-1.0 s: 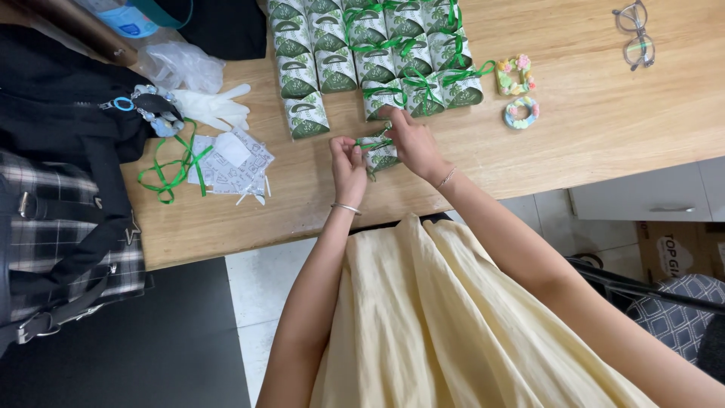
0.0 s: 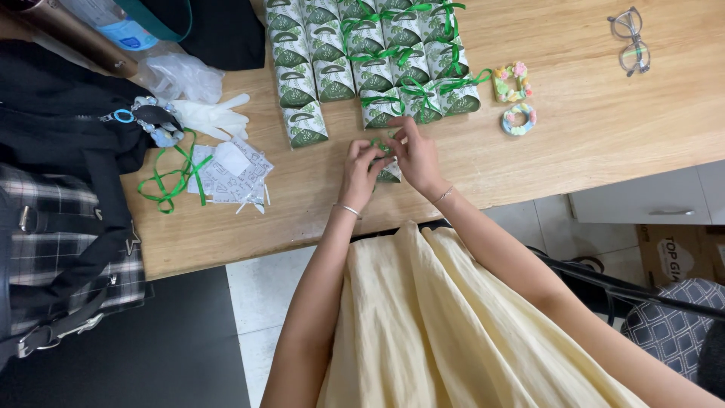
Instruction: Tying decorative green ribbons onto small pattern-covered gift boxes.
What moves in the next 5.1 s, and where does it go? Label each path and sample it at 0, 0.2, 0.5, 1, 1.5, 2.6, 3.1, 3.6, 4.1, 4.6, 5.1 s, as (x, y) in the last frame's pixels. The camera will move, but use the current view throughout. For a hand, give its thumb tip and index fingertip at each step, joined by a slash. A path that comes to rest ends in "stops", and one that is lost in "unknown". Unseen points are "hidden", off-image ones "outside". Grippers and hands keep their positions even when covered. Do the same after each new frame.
left hand: (387, 161)/(381, 155) (383, 157)/(378, 153) (383, 162)/(379, 151) (349, 157)/(349, 153) (352, 154)/(354, 152) (380, 152)/(381, 142) (383, 150)/(368, 146) (380, 151)/(377, 148) (379, 158)/(379, 153) (379, 152)/(373, 144) (378, 152)/(374, 142)
right hand: (390, 141)/(393, 122) (394, 141)/(400, 124) (399, 144)/(407, 130) (406, 143)/(416, 135) (407, 141)/(418, 135) (401, 144)/(405, 140) (393, 146)/(395, 141) (390, 148)/(385, 142) (387, 156)/(383, 151) (393, 143)/(387, 141) (386, 143)/(381, 141)

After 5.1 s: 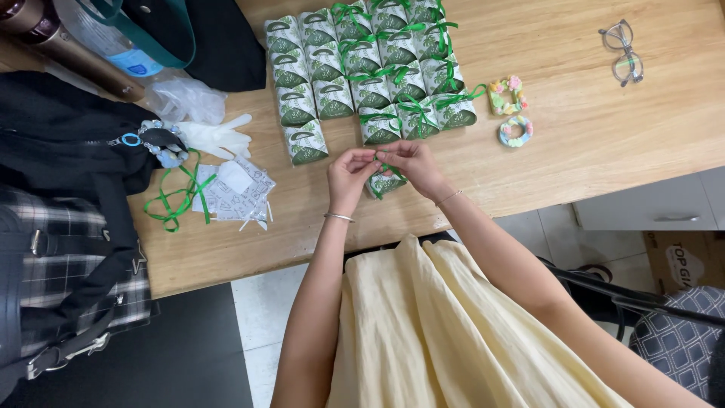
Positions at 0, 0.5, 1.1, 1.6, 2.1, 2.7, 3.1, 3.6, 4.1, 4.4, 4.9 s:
left hand: (378, 162)/(373, 152) (380, 167)/(379, 155) (375, 163)/(374, 159) (379, 170)/(380, 163) (382, 170)/(381, 163) (375, 164)/(377, 158) (375, 166)/(378, 160) (374, 168)/(375, 167) (371, 167)/(373, 167) (368, 170)/(371, 172) (358, 175)/(361, 174)
right hand: (385, 153)/(380, 151) (385, 158)/(382, 155) (387, 151)/(387, 149) (384, 156)/(387, 153) (384, 156)/(385, 154) (390, 148)/(384, 151) (388, 155)/(383, 161) (391, 156)/(387, 158) (391, 156)/(390, 159) (396, 154)/(394, 159) (409, 154)/(406, 159)

